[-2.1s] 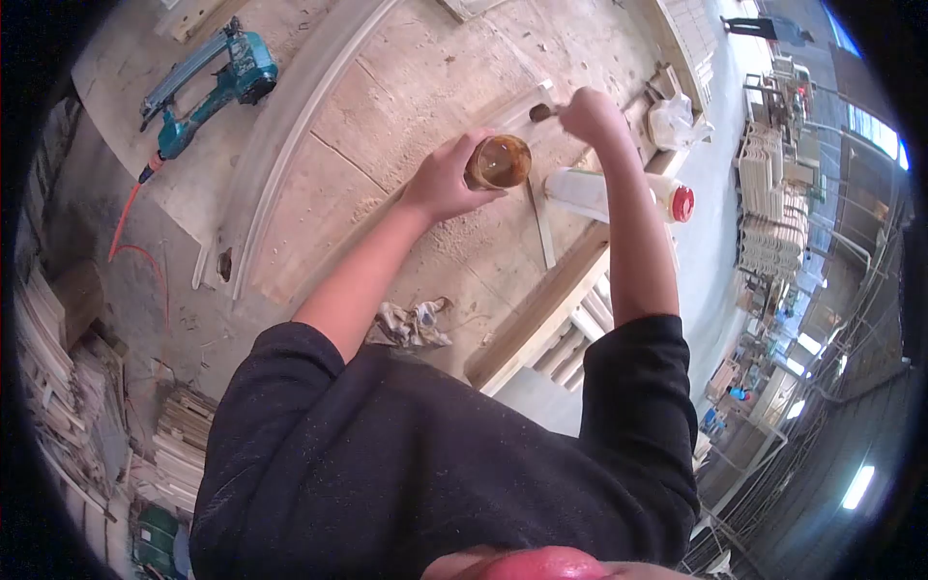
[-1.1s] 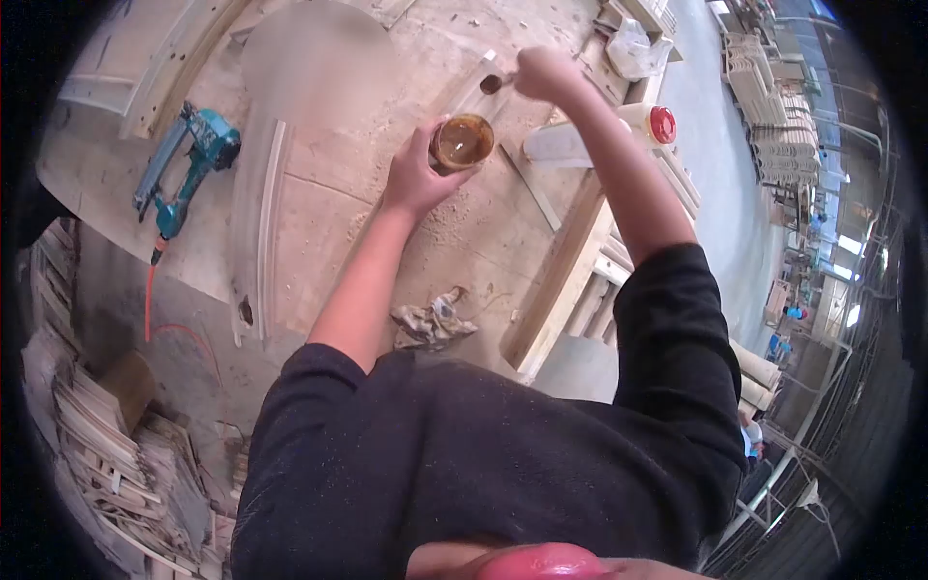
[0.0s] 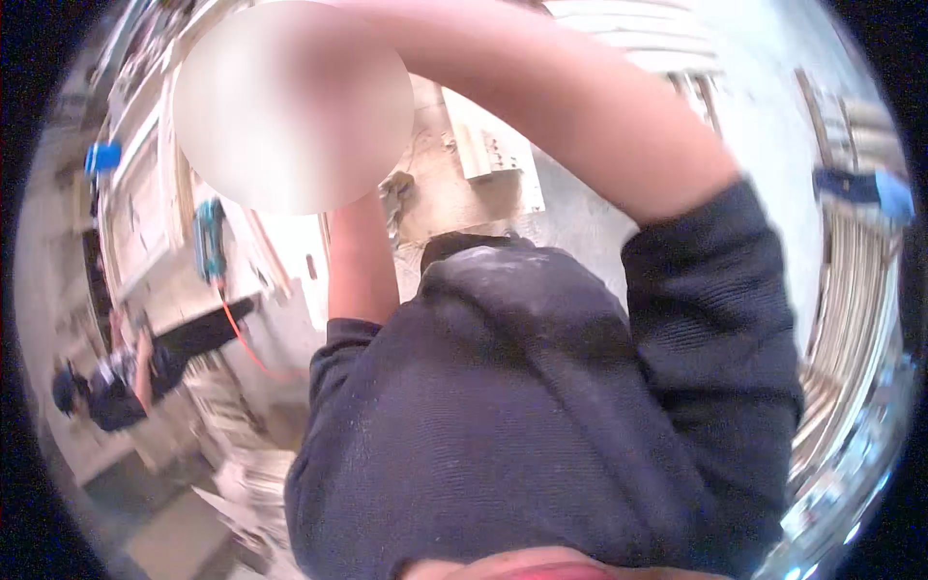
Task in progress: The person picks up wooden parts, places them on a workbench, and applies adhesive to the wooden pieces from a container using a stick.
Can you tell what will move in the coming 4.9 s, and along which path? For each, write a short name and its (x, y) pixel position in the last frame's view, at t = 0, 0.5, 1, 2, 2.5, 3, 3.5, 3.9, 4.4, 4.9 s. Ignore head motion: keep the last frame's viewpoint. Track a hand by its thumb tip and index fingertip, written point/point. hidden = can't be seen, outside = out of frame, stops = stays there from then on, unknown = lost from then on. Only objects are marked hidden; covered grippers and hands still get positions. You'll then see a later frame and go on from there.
small cup of brown glue: (352, 108) (405, 127) stops
crumpled stained rag: (396, 196) (396, 196) (356, 173) (279, 108) outside outside (322, 26) (331, 103) (337, 152) (338, 151)
long wooden plank with oval slots: (305, 134) (305, 134) (305, 134) (305, 134) (305, 134) (305, 134) (305, 134) (305, 134) (287, 159) (240, 176)
left hand: (367, 68)/(298, 71) (417, 166)/(357, 141) (317, 187)/(310, 176) (269, 148)/(259, 157) (274, 150)/(259, 155) (276, 153)/(260, 157) (272, 153)/(261, 157) (283, 155)/(260, 156) (305, 186)/(269, 193) (260, 178)/(231, 196)
right hand: (314, 108)/(323, 71) (566, 225)/(567, 220) (335, 199)/(316, 164) (250, 114)/(251, 103) (303, 9)/outside outside (289, 24)/(295, 13) (271, 76)/(269, 97) (307, 183)/(311, 140) (367, 208)/(380, 194)

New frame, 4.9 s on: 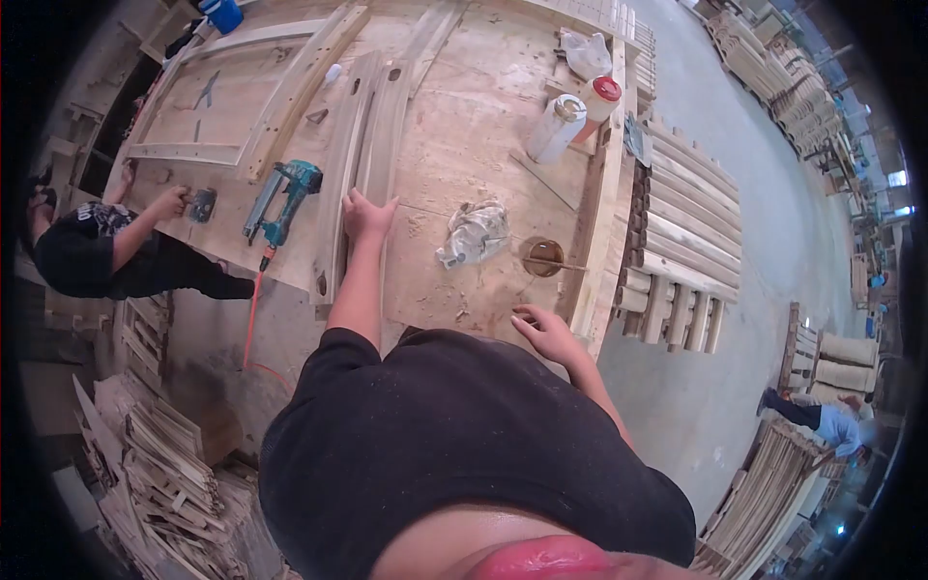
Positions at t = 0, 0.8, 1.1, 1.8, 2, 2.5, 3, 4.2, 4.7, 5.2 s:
long wooden plank with oval slots: (378, 181) (371, 232) stops
curved wooden rail with tenon ends: hidden hidden hidden outside outside outside outside outside (427, 447) (470, 382)
left hand: (395, 200)/(353, 189) (406, 406)/(386, 395) (459, 510)/(459, 511) (395, 579)/outside outside outside outside outside (452, 430)/(424, 408) (479, 380)/(448, 354)
right hand: (514, 321)/(517, 310) (478, 368)/(474, 358) (488, 378)/(492, 369) (438, 532)/(443, 518) (427, 554)/(430, 540) (421, 545)/(420, 533) (424, 548)/(421, 536) (393, 569)/(371, 556) (481, 409)/(486, 384) (566, 278)/(570, 261)

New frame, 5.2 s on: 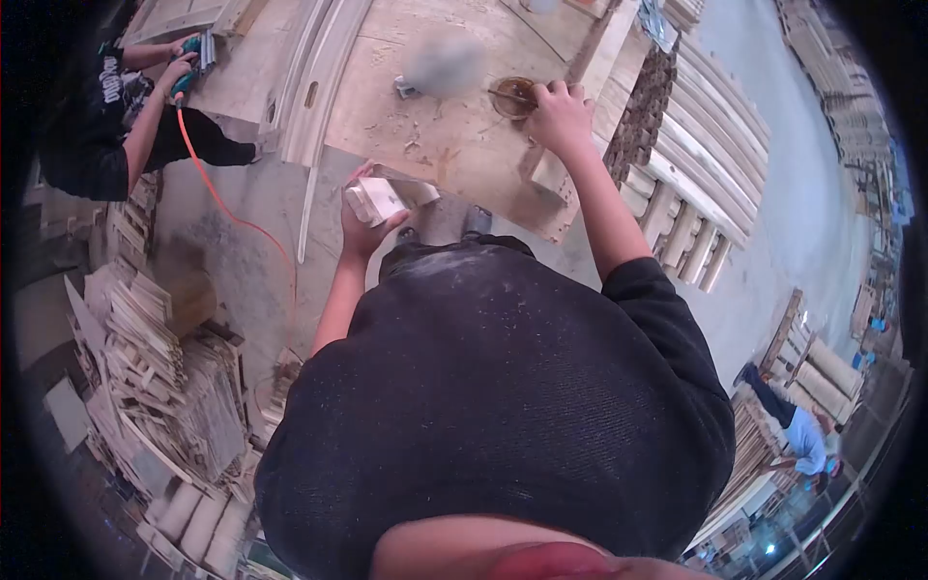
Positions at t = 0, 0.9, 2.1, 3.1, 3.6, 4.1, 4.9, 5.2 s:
thin wooden glue applicator stick: (528, 99) (545, 98) (558, 91) (349, 240) (334, 243) (325, 234) (318, 232) (303, 246)
curved wooden rail with tenon ends: (386, 199) (380, 191) (394, 194) (338, 218) (326, 214) (325, 212) (326, 221) (322, 225)
left hand: (409, 211)/(375, 172) (403, 205)/(370, 171) (418, 209)/(383, 174) (383, 225)/(348, 188) (375, 221)/(339, 186) (375, 219)/(337, 184) (371, 230)/(338, 191) (369, 231)/(334, 195)
right hand: (535, 113)/(542, 96) (553, 95)/(559, 85) (572, 96)/(566, 120) (394, 238)/(395, 271) (371, 246)/(382, 267) (363, 242)/(372, 257) (353, 233)/(362, 259) (347, 237)/(350, 268)

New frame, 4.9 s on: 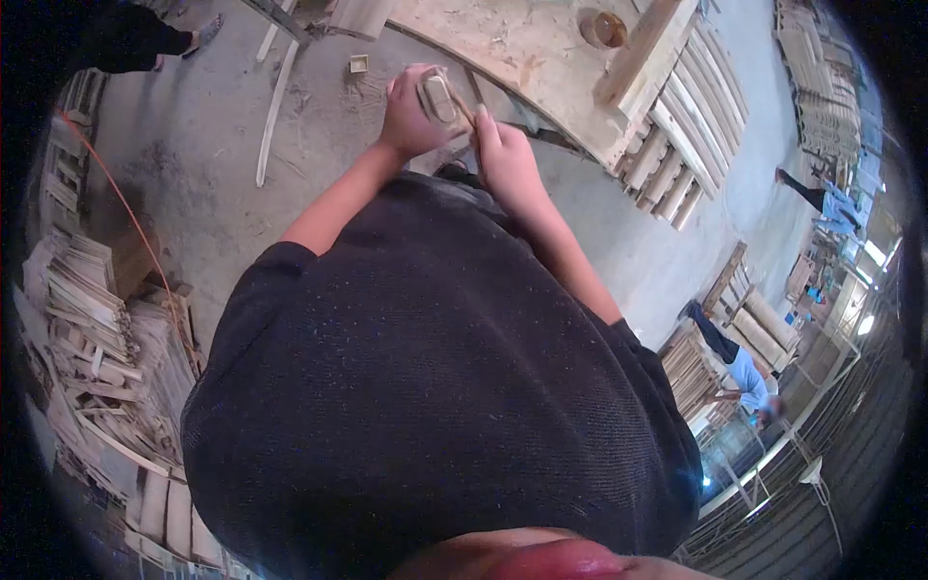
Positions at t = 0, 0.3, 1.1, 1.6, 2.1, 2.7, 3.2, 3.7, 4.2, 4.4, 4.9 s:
thin wooden glue applicator stick: (461, 106) (456, 117) (467, 114) (568, 108) (629, 37) (630, 39) (644, 38) (584, 85) (622, 31) (616, 32) (613, 30)
curved wooden rail with tenon ends: (438, 99) (435, 102) (433, 84) (458, 92) (453, 100) (459, 106) (478, 91) (485, 72) (471, 109) (465, 116) (460, 125)
left hand: (471, 122)/(436, 69) (468, 123)/(433, 71) (472, 103)/(430, 60) (487, 114)/(463, 62) (476, 122)/(457, 73) (471, 109)/(426, 84) (509, 100)/(473, 67) (517, 88)/(477, 57) (501, 118)/(460, 91) (491, 122)/(446, 99) (473, 133)/(430, 109)
right hand: (479, 119)/(475, 154) (476, 122)/(484, 160) (483, 130)/(477, 153) (591, 129)/(570, 145) (639, 53)/(642, 47) (647, 49)/(639, 51) (656, 57)/(642, 60) (611, 101)/(607, 99) (629, 36)/(631, 35) (615, 35)/(615, 32) (620, 34)/(615, 45)

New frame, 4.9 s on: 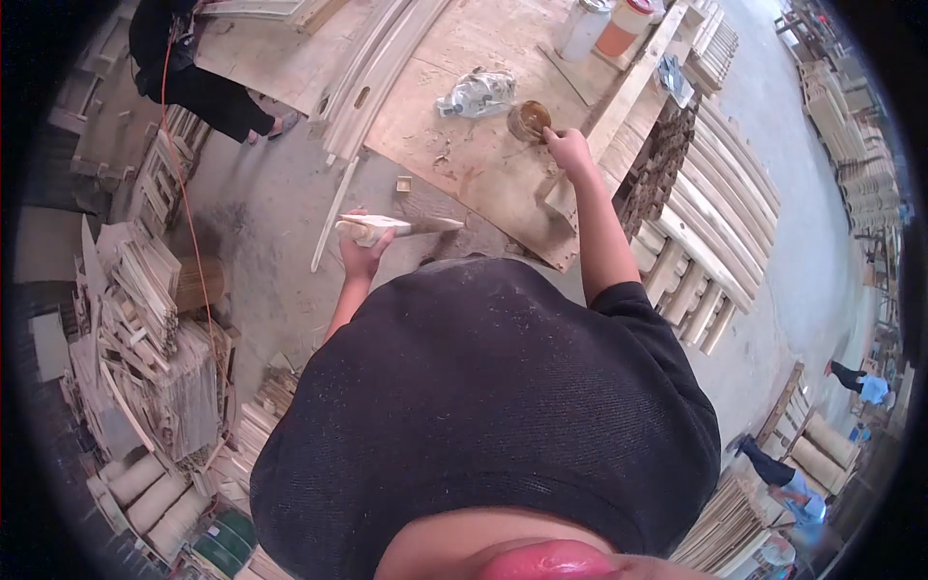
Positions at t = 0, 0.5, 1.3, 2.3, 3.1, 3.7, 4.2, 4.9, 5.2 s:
small cup of brown glue: (529, 120) (529, 120) (529, 120) (529, 120) (529, 120) (529, 120) (529, 120) (517, 118) (542, 105)
thin wooden glue applicator stick: (539, 128) (545, 123) (424, 194) (423, 201) (445, 224) (440, 218) (537, 128) (507, 130) (531, 144)
curved wooden rail with tenon ends: (387, 226) (397, 222) (400, 221) (401, 226) (420, 242) (417, 244) (414, 230) (422, 227) (429, 227)
left hand: (394, 232)/(367, 213) (413, 233)/(385, 207) (407, 241)/(404, 193) (413, 233)/(409, 207) (423, 253)/(432, 226) (420, 255)/(430, 227) (418, 246)/(433, 219) (425, 244)/(437, 216) (431, 243)/(441, 216)
right hand: (543, 129)/(549, 143) (558, 127)/(549, 140) (440, 191)/(453, 210) (437, 198)/(453, 211) (443, 217)/(472, 236) (451, 210)/(475, 230) (549, 131)/(554, 157) (507, 136)/(526, 103) (533, 125)/(551, 106)

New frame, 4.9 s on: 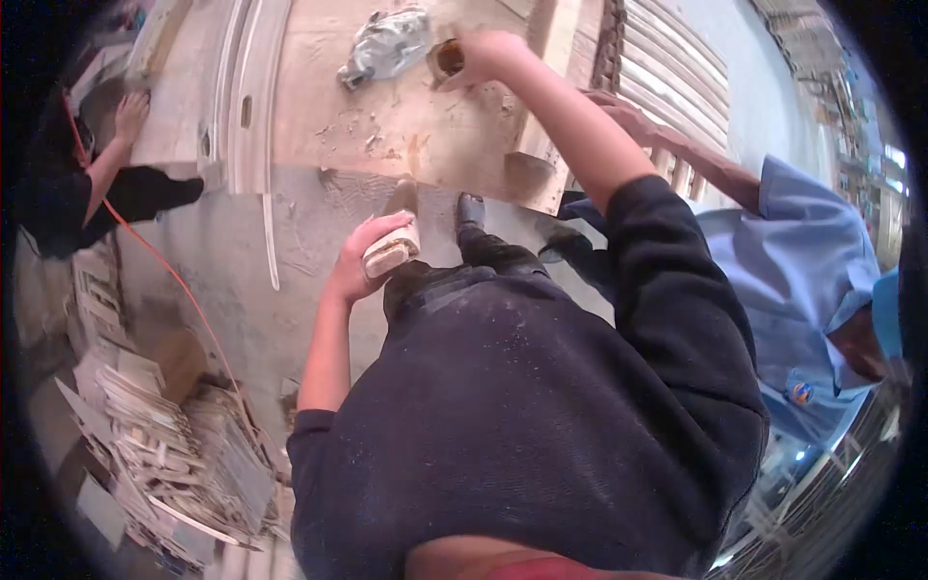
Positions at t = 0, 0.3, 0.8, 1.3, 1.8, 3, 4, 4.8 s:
small cup of brown glue: (450, 58) (486, 38) (585, 110) (569, 110) stops
thin wooden glue applicator stick: (442, 77) (478, 85) (537, 103) (591, 124) (587, 126) (595, 121) (504, 221) (501, 207)
curved wooden rail with tenon ends: (393, 242) (402, 240) (417, 238) (447, 225) (483, 238) (457, 239) (458, 231) (448, 222)
left hand: (405, 259)/(405, 223) (412, 256)/(410, 220) (429, 250)/(430, 215) (461, 229)/(438, 197) (497, 246)/(481, 210) (493, 234)/(432, 217) (487, 231)/(444, 206) (484, 224)/(432, 199)
right hand: (446, 85)/(454, 36) (484, 67)/(496, 34) (577, 130)/(595, 104) (599, 133)/(619, 114) (606, 135)/(599, 135) (614, 131)/(604, 150) (532, 221)/(543, 221) (530, 218)/(533, 215)

